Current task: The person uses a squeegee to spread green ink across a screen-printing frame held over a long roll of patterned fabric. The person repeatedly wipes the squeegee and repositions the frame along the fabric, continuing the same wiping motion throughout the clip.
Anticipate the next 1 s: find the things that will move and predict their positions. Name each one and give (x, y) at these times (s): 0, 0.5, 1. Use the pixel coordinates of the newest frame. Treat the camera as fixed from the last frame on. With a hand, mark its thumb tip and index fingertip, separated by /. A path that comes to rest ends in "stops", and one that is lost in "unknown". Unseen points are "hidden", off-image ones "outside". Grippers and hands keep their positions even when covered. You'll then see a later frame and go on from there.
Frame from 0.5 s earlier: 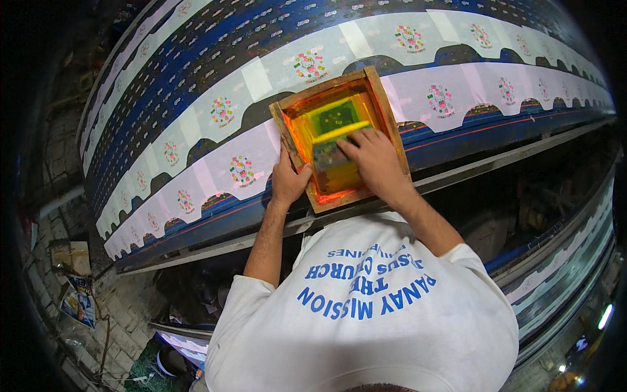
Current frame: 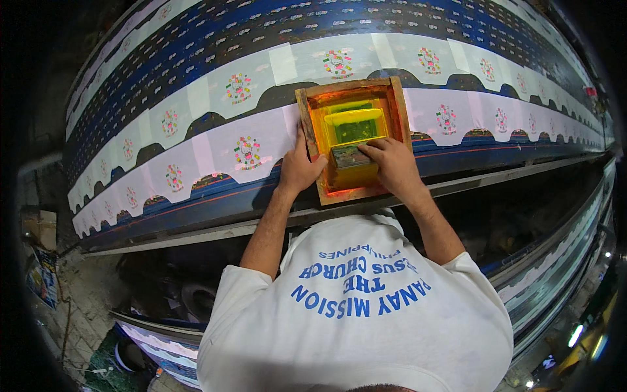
small ink-stained squeegee: (356, 154) (337, 105) (353, 173)
left hand: (323, 155)/(300, 121) (324, 152)/(300, 120) (315, 140)/(302, 121)
right hand: (381, 160)/(362, 145) (360, 112)/(342, 98) (372, 180)/(355, 165)

